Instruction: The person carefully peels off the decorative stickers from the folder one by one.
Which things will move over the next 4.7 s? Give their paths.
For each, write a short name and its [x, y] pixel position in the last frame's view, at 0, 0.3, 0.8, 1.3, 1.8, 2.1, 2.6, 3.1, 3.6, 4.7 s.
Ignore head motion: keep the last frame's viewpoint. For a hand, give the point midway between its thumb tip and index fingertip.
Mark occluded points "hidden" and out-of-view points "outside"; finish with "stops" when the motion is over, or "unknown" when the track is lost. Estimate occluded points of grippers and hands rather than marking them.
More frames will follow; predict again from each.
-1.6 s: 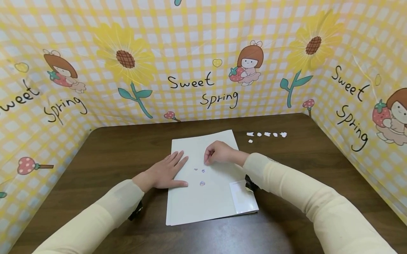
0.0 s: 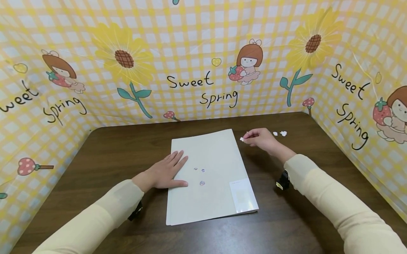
small purple sticker with white back: [242, 139] [251, 138] [257, 139] [257, 140] [257, 141] [257, 141] [258, 142] hidden hidden [258, 141]
right hand: [236, 140] [245, 138] [249, 139] [250, 141] [251, 142] [251, 141] [252, 138] [243, 136] [225, 143] [196, 165]

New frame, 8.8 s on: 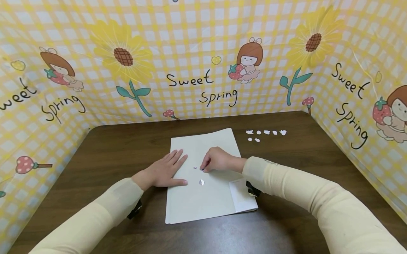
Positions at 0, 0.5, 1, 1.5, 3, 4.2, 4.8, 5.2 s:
small dark purple sticker: [202, 169] [203, 169] [204, 166] [212, 158] [254, 138] [264, 139] stops
right hand: [196, 170] [197, 170] [199, 165] [206, 157] [248, 138] [257, 139] stops

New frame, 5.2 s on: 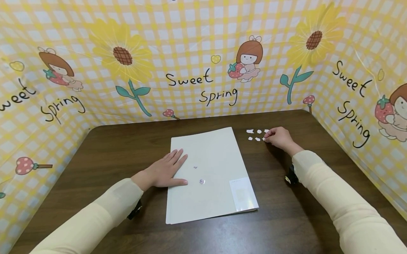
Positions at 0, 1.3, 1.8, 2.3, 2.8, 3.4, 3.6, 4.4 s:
right hand: [257, 139] [255, 134] [238, 137] [215, 151] [198, 173] [196, 182] stops

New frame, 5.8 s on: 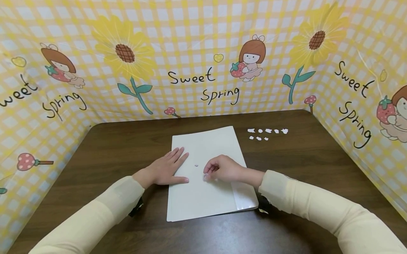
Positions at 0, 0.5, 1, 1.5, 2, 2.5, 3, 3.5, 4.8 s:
round shiny purple sticker: [206, 175] [215, 166] [227, 155] [240, 148] [253, 138] [269, 135] [274, 137] stops
right hand: [199, 176] [209, 165] [220, 154] [231, 147] [248, 139] [262, 136] [267, 136] stops

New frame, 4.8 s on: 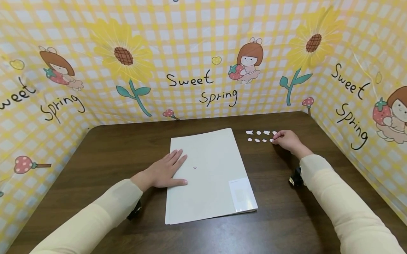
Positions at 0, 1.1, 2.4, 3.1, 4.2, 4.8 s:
right hand: [265, 140] [238, 138] [187, 163] [188, 168] stops

